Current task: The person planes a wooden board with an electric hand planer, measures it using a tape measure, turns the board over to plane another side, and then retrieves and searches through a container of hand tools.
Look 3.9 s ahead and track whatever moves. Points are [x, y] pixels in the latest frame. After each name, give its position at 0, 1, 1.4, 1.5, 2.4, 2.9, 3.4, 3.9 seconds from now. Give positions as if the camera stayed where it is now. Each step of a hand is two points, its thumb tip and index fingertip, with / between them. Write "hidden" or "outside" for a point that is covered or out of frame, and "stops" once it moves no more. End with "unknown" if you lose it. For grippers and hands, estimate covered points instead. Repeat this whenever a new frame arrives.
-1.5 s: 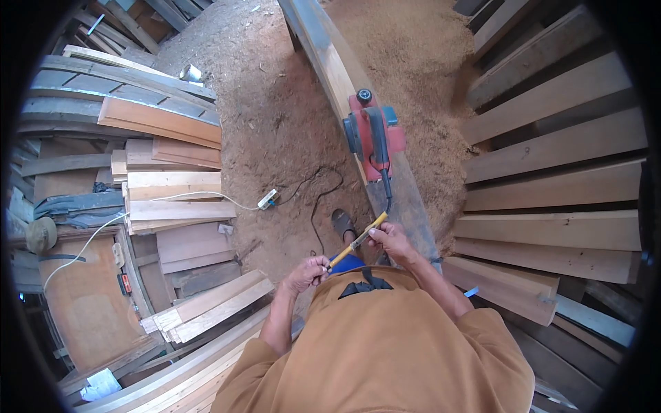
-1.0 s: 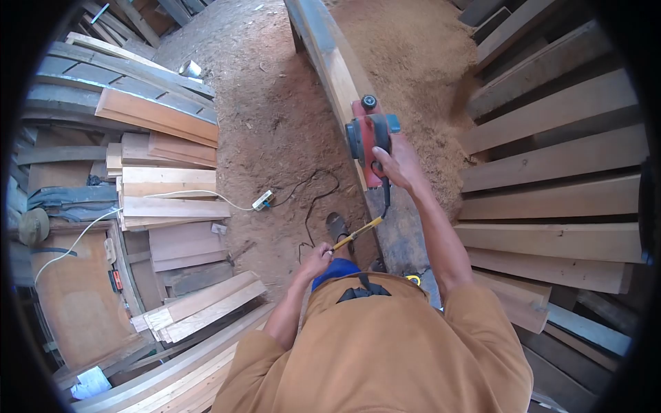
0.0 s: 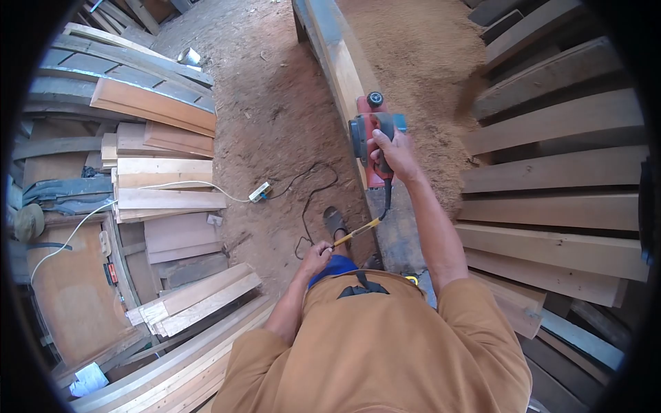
red electric hand planer: [376, 138] [382, 176] [379, 188] [371, 160] [383, 195] [357, 120] [347, 74] [394, 186]
black power cord with yellow sleeve: [356, 232] [365, 255] [363, 263] [361, 248] [367, 268] [353, 219] [350, 174] [375, 262]
left hand: [330, 250]/[332, 250] [324, 266]/[324, 261] [323, 271]/[320, 267] [323, 267]/[319, 264] [334, 268]/[331, 264] [330, 247]/[326, 247] [330, 217]/[327, 218] [340, 257]/[338, 255]
right hand: [375, 131]/[376, 124] [389, 167]/[384, 173] [381, 184]/[379, 192] [373, 153]/[371, 166] [386, 197]/[384, 204] [356, 105]/[355, 119] [345, 54]/[347, 74] [399, 187]/[396, 192]

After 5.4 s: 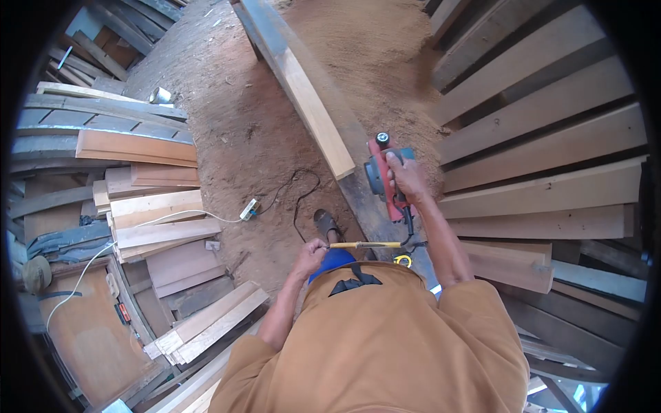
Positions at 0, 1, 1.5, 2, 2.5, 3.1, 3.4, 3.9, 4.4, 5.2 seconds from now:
red electric hand planer: [389, 176] [377, 192] stops
black power cord with yellow sleeve: [365, 245] [346, 263] [343, 262] [347, 271] [348, 273] [349, 275] [351, 271] [352, 273] [350, 273] [358, 284]
left hand: [325, 249]/[327, 252] [311, 273]/[314, 273] [307, 272]/[310, 272] [314, 288]/[316, 288] [315, 288]/[318, 289] [316, 288]/[317, 290] [319, 282]/[318, 285] [319, 285]/[318, 285] [318, 287]/[317, 288] [332, 307]/[333, 309]
right hand: [388, 156]/[386, 161] [377, 182]/[375, 193] [376, 186]/[375, 194] [399, 238]/[402, 230] [372, 273]/[375, 274] [361, 269]/[357, 277] [363, 285]/[360, 290] [352, 289]/[350, 291] [370, 286]/[367, 289] [378, 270]/[376, 273]

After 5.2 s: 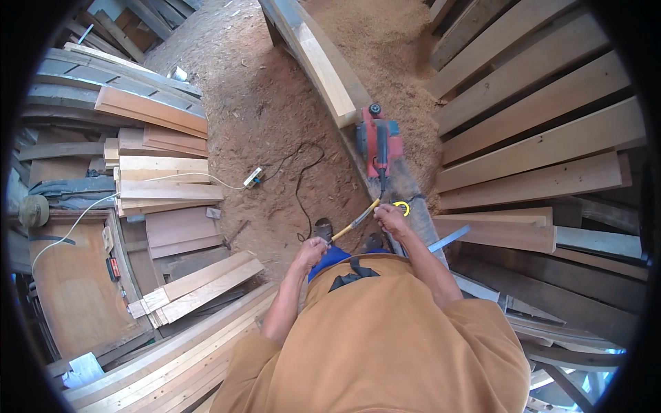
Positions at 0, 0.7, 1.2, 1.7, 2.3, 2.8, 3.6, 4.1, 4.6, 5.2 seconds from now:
red electric hand planer: [378, 141] [378, 141] [379, 141] [382, 118] [333, 92] [306, 43] [323, 73] [295, 27] [349, 98] [317, 46]
black power cord with yellow sleeve: [355, 222] [357, 220] [346, 203] [356, 195] [346, 179] [324, 117] [342, 164] [317, 93] [358, 186] [331, 130]
left hand: [326, 247]/[328, 248] [326, 245]/[326, 246] [308, 213]/[308, 213] [315, 185]/[318, 188] [311, 179]/[313, 181] [302, 138]/[304, 140] [315, 170]/[316, 173] [304, 118]/[307, 119] [325, 177]/[327, 180] [309, 152]/[310, 154]
right hand: [375, 209]/[374, 214] [396, 182]/[395, 183] [375, 137]/[380, 130] [377, 105]/[377, 113] [329, 80]/[334, 84] [302, 28]/[301, 37] [318, 62]/[323, 70] [290, 11]/[291, 21] [349, 91]/[351, 95] [314, 34]/[316, 45]

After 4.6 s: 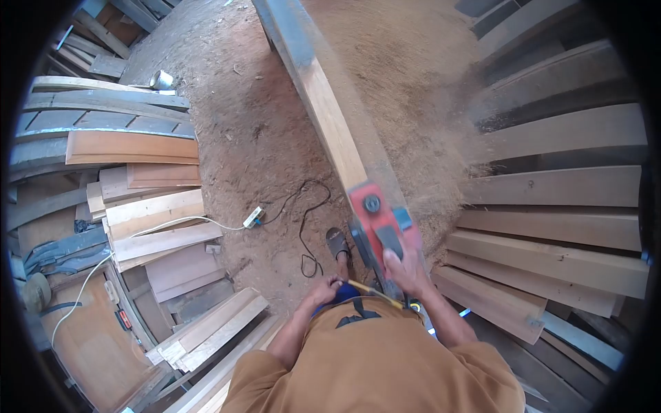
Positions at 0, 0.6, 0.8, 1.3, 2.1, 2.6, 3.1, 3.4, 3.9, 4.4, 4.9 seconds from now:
red electric hand planer: [381, 235] [342, 137] [367, 195] [350, 154] [356, 201] [309, 101] [350, 180] [415, 274] [411, 279] [407, 269] [407, 269]
black power cord with yellow sleeve: [374, 293] [349, 233] [364, 267] [354, 249] [358, 277] [339, 216] [355, 260] [385, 311] [372, 310] stops
left hand: [340, 282]/[342, 281] [323, 260]/[325, 261] [330, 275]/[332, 274] [324, 260]/[326, 261] [325, 270]/[326, 268] [322, 247]/[324, 246] [321, 266]/[322, 264] [351, 297]/[351, 294] [338, 298]/[338, 295] [335, 294]/[335, 291] [342, 281]/[341, 272]
right hand: [385, 247]/[384, 234] [338, 121]/[340, 138] [368, 195]/[368, 196] [350, 150]/[352, 158] [357, 216]/[358, 211] [306, 86]/[314, 108] [355, 173]/[359, 187] [419, 269]/[417, 276] [409, 272]/[408, 276] [408, 263]/[426, 245] [360, 223]/[377, 202]

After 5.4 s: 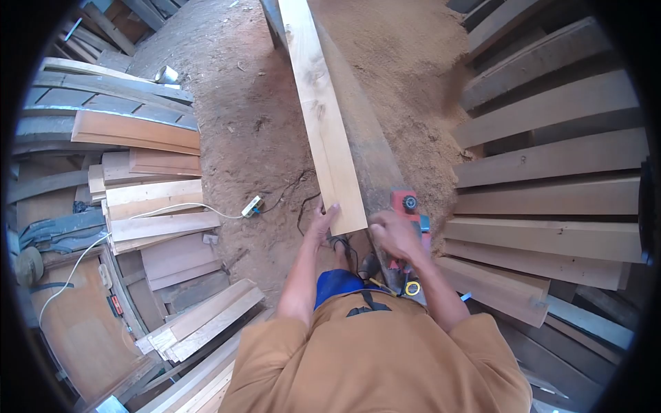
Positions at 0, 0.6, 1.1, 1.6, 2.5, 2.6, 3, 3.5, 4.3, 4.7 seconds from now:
long wooden board: [316, 98] [318, 100] [318, 98] [318, 98] [318, 98] [318, 98] [318, 93] [331, 57] outside [325, 66]
yellow tape measure: [412, 289] [414, 287] [425, 241] [363, 210] [380, 189] [381, 191] [442, 233] [418, 285] stops
left hand: [338, 203]/[335, 195] [332, 221]/[327, 208] [375, 245]/[376, 234] [328, 219]/[328, 218] [324, 201]/[321, 201] [323, 199]/[316, 199] [340, 203]/[337, 198] [356, 205]/[400, 184] [341, 72]/[457, 58] [359, 205]/[397, 197]
right hand: [379, 227]/[381, 218] [408, 297]/[421, 278] [422, 258]/[431, 226] [363, 225]/[366, 202] [381, 201]/[385, 182] [381, 202]/[386, 182] [433, 241]/[447, 226] [415, 290]/[427, 275] [431, 270]/[435, 265] [416, 253]/[435, 211]

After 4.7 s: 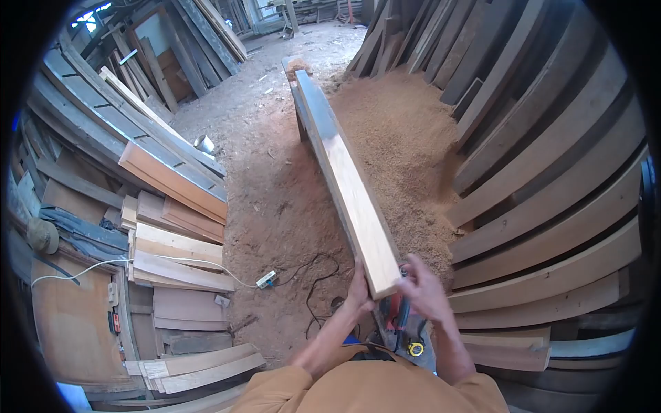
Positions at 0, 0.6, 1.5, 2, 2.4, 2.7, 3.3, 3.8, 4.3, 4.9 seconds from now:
long wooden board: [339, 160] [339, 179] [338, 187] stops
black power cord with yellow sleeve: hidden hidden [379, 352] [360, 356] [356, 359] [355, 362] [352, 366] [351, 365] [355, 359] [361, 350]
left hand: [356, 256]/[385, 254] [346, 265]/[346, 267] [364, 353]/[369, 348] [328, 356]/[330, 353] [327, 358]/[331, 355] [325, 361]/[328, 359] [326, 361]/[328, 359] [322, 360]/[324, 356] [320, 356]/[322, 350] [327, 344]/[328, 338]
right hand: [395, 283]/[412, 259] [356, 269]/[375, 246] [390, 347]/[389, 350] [392, 347]/[392, 350] [399, 325]/[394, 321] outside unknown

